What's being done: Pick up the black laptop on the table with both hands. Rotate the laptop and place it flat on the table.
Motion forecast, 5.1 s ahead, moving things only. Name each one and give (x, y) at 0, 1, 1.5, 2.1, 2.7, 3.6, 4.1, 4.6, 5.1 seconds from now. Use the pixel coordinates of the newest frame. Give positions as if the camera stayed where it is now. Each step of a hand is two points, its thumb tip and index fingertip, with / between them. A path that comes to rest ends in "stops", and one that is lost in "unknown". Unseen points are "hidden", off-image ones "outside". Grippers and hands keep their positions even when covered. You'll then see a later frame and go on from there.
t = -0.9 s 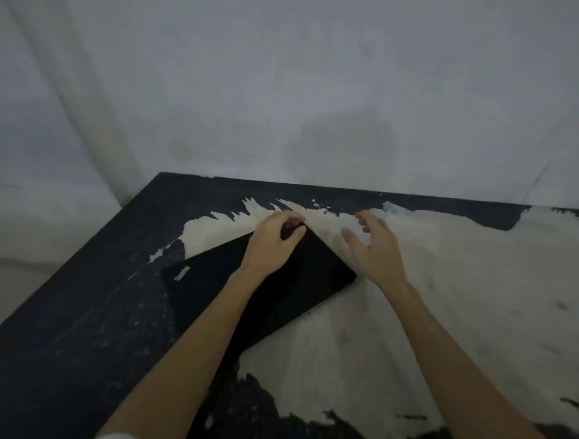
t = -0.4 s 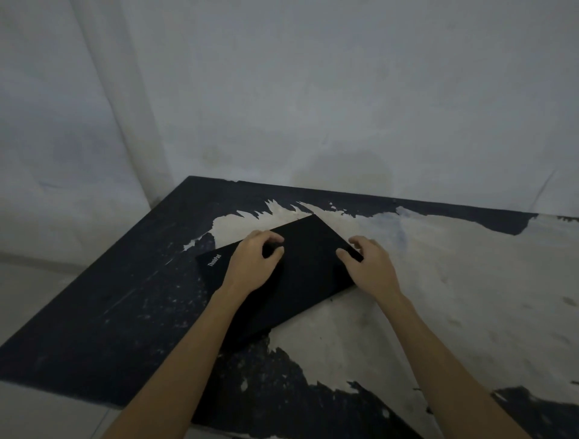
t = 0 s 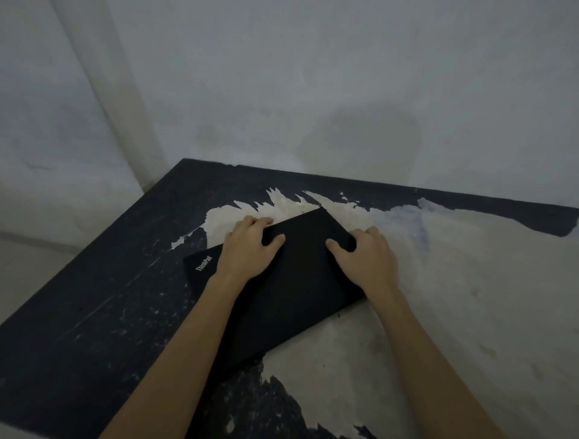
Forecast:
black ThinkPad laptop: (282, 282) (280, 276) (306, 258) (347, 242) (351, 271) (336, 221) (348, 206) (373, 239) (370, 249)
left hand: (282, 234)/(271, 218) (291, 211)/(267, 239) (279, 184)/(266, 214) (307, 188)/(312, 202) (320, 165)/(311, 177) (257, 156)/(241, 194) (263, 168)/(272, 192) (308, 188)/(310, 193) (315, 199)/(310, 208)
right hand: (329, 237)/(349, 241) (338, 220)/(343, 215) (372, 198)/(380, 193) (406, 186)/(394, 186) (383, 195)/(367, 193) (455, 169)/(398, 181) (410, 191)/(455, 165) (436, 206)/(455, 186) (429, 219)/(433, 204)

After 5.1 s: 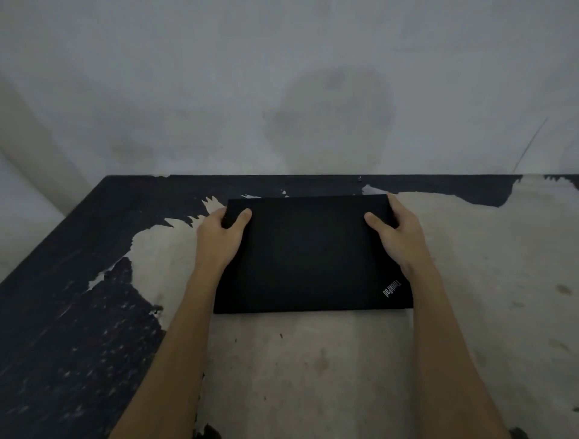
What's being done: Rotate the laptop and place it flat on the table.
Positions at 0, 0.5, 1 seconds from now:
left hand: (247, 208)/(245, 217) (250, 218)/(244, 235) (260, 276)/(257, 250)
right hand: (367, 212)/(371, 195) (358, 224)/(370, 224) (366, 241)/(376, 224)

